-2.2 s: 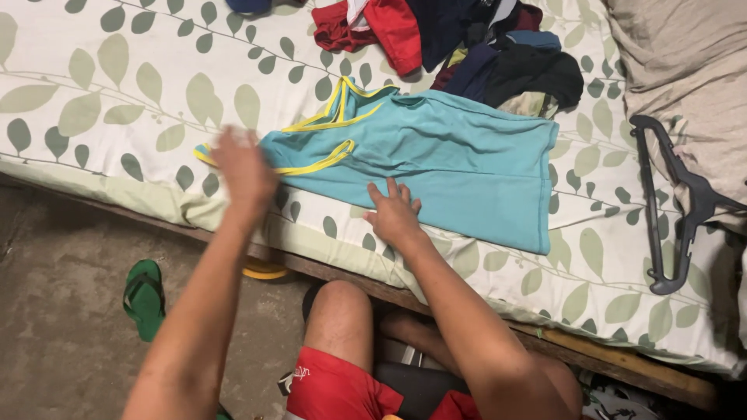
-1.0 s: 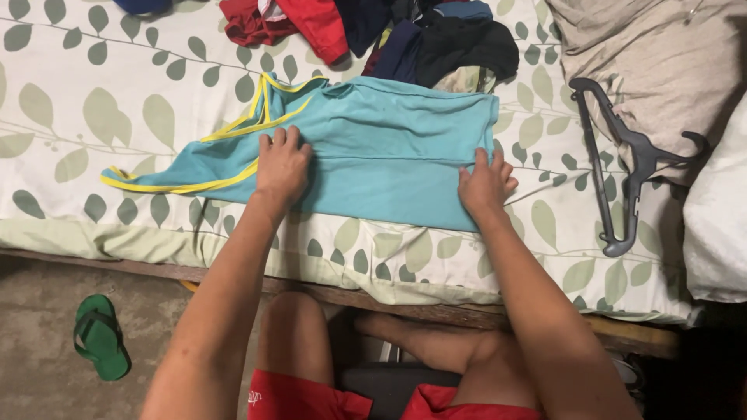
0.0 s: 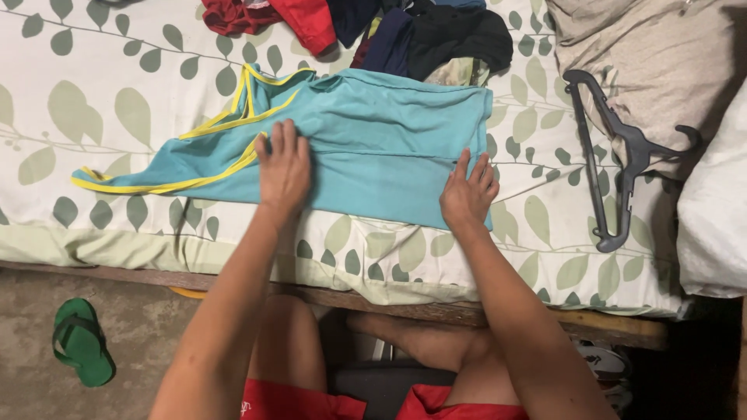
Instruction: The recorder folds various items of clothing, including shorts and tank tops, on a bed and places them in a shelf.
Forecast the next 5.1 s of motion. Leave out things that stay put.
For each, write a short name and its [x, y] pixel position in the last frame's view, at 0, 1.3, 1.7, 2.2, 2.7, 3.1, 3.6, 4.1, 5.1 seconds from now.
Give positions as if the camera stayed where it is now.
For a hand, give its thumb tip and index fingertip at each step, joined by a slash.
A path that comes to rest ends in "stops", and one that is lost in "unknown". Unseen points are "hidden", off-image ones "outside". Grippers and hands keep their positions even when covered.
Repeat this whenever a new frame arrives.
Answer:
turquoise tank top with yellow trim: [344, 149] [354, 146] [358, 146] [348, 162] [329, 162] [325, 168] [317, 168] [319, 170] [311, 167]
left hand: [302, 155]/[298, 141] [367, 91]/[378, 48] [362, 100]/[368, 84] [305, 124]/[305, 126] [299, 198]/[293, 180] [281, 118]/[256, 96] [119, 101]/[121, 102] [126, 102]/[122, 111] [355, 182]/[350, 151]
right hand: [452, 175]/[468, 151] [429, 87]/[433, 63] [436, 95]/[430, 80] [493, 154]/[485, 144] [413, 194]/[412, 182] [327, 196]/[346, 176] [331, 202]/[350, 179] [329, 203]/[348, 183] [483, 159]/[503, 155]

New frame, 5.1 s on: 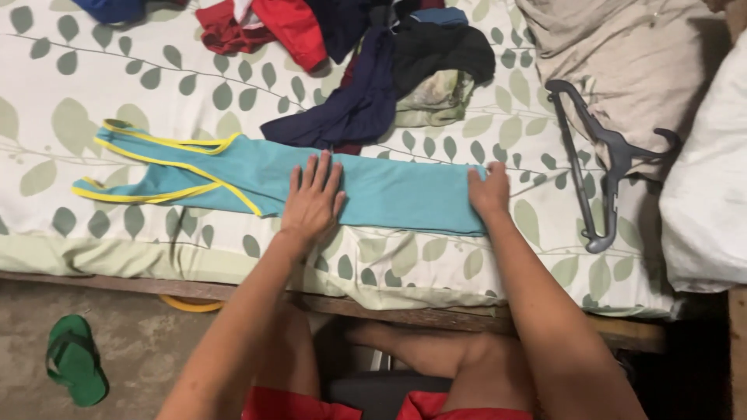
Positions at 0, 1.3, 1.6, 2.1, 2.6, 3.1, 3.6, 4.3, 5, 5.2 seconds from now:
turquoise tank top with yellow trim: [298, 181] [276, 170] [276, 173] [276, 173] [280, 175] [272, 173] [319, 183] [324, 189] [281, 185] [279, 182]
left hand: [342, 195]/[336, 164] [392, 205]/[385, 179] [387, 194]/[386, 170] [391, 187]/[381, 177] [366, 182]/[350, 158] [382, 187]/[368, 160] [421, 204]/[403, 177] [307, 178]/[316, 171] [242, 166]/[223, 135] [263, 166]/[242, 138]
right hand: [471, 169]/[490, 164] [415, 180]/[413, 172] [390, 186]/[396, 160] [412, 168]/[426, 152] [391, 181]/[411, 154] [382, 183]/[397, 156] [442, 191]/[448, 196] [331, 223]/[338, 191] [345, 191]/[356, 174] [354, 151]/[357, 139]

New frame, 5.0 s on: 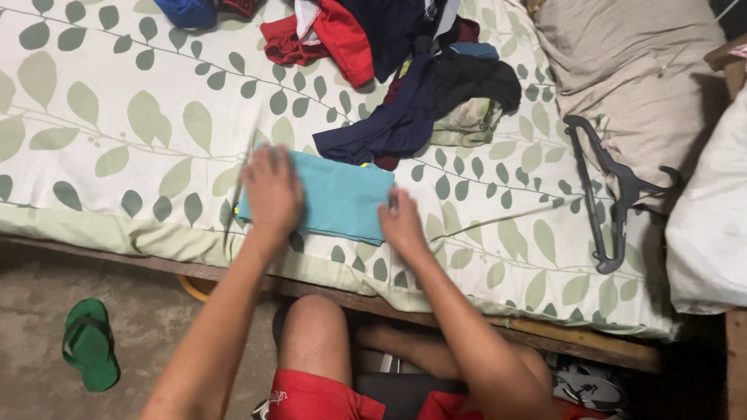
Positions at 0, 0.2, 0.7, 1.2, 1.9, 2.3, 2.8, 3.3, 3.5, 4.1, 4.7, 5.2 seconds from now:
turquoise tank top with yellow trim: [321, 196] [319, 193] [323, 192] [323, 187] [326, 193] [327, 183] [442, 211] [432, 240] [427, 236] [418, 240] [416, 249] [438, 253]
left hand: [290, 174]/[275, 145] [308, 177]/[291, 149] [311, 177]/[290, 149] [312, 177]/[291, 148] [310, 176]/[289, 148] [327, 174]/[299, 166] [375, 164]/[409, 170] [393, 267]/[379, 262] [384, 273]/[370, 272] [384, 236]/[360, 220] [423, 220]/[417, 215] [441, 239]/[445, 212]
right hand: [379, 207]/[389, 192] [389, 171]/[392, 160] [383, 177]/[394, 178] [334, 183]/[347, 153] [378, 202]/[408, 186] [371, 189]/[366, 175] [430, 267]/[415, 255] [430, 280]/[447, 267] [417, 290]/[422, 300] [441, 261]/[456, 256] [443, 227]/[442, 226] [485, 240]/[471, 229]

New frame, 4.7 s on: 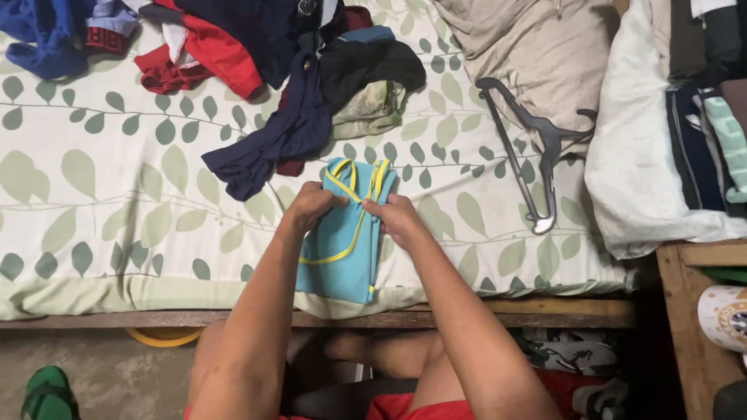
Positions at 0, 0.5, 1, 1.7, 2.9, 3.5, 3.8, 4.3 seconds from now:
turquoise tank top with yellow trim: [345, 231] [334, 220] [329, 267] [329, 301] outside outside outside outside
left hand: [344, 200]/[341, 198] [331, 208]/[334, 182] [313, 294]/[316, 242] [302, 354]/[310, 303] outside outside outside outside
right hand: [364, 202]/[368, 203] [370, 198]/[362, 192] [365, 271]/[368, 234] [383, 318]/[379, 275] outside outside outside outside

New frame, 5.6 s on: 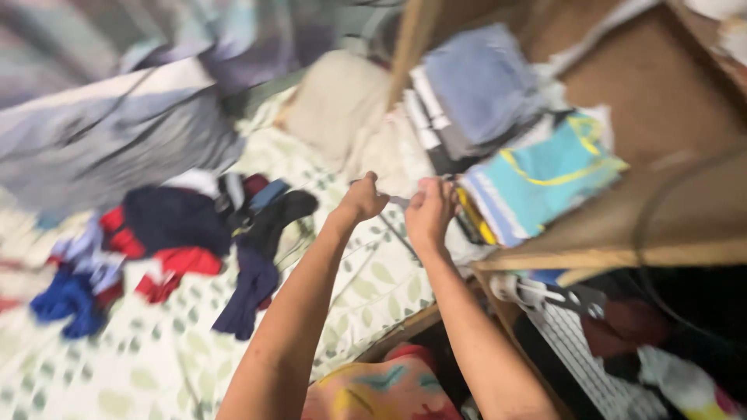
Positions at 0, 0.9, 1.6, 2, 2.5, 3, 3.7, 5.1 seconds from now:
navy blue garment: [250, 286] [208, 292] [191, 267] [156, 258] stops
green tie-dye tank top with dark trim: [292, 239] [292, 239] [292, 239] [265, 221] [239, 289] [218, 317] [225, 327] [239, 307]
left hand: [385, 197]/[371, 177] [223, 317]/[215, 304] [215, 281]/[203, 276] [210, 267]/[177, 258] [219, 298]/[214, 290] [166, 343]/[156, 336] [212, 347]/[212, 342] [174, 363]/[176, 353]
right hand: [423, 193]/[426, 180] [249, 289]/[251, 279] [187, 278]/[189, 276] [254, 255]/[251, 239] [217, 306]/[216, 303] [227, 318]/[226, 310] [226, 315]/[225, 312] [257, 266]/[251, 256]

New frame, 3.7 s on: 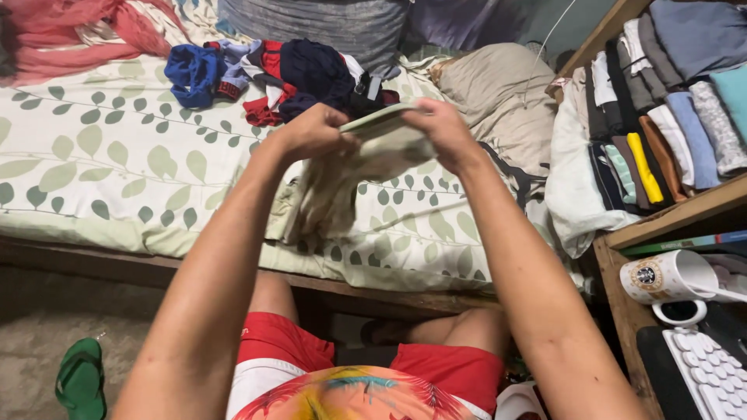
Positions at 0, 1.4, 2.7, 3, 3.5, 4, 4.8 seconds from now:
green tie-dye tank top with dark trim: [344, 175] [360, 178] [340, 200] [332, 191] [338, 184] [336, 182] [344, 196]
left hand: [355, 146]/[353, 148] [299, 142]/[302, 141] [309, 195]/[299, 191] [303, 218]/[302, 206] [344, 229]/[352, 210] [360, 209]/[358, 202] [296, 221]/[293, 221]
right hand: [402, 119]/[398, 119] [438, 123]/[439, 111] [370, 185]/[378, 172] [362, 234]/[357, 205] [360, 224]/[368, 206] [379, 204]/[376, 197] [423, 239]/[419, 240]

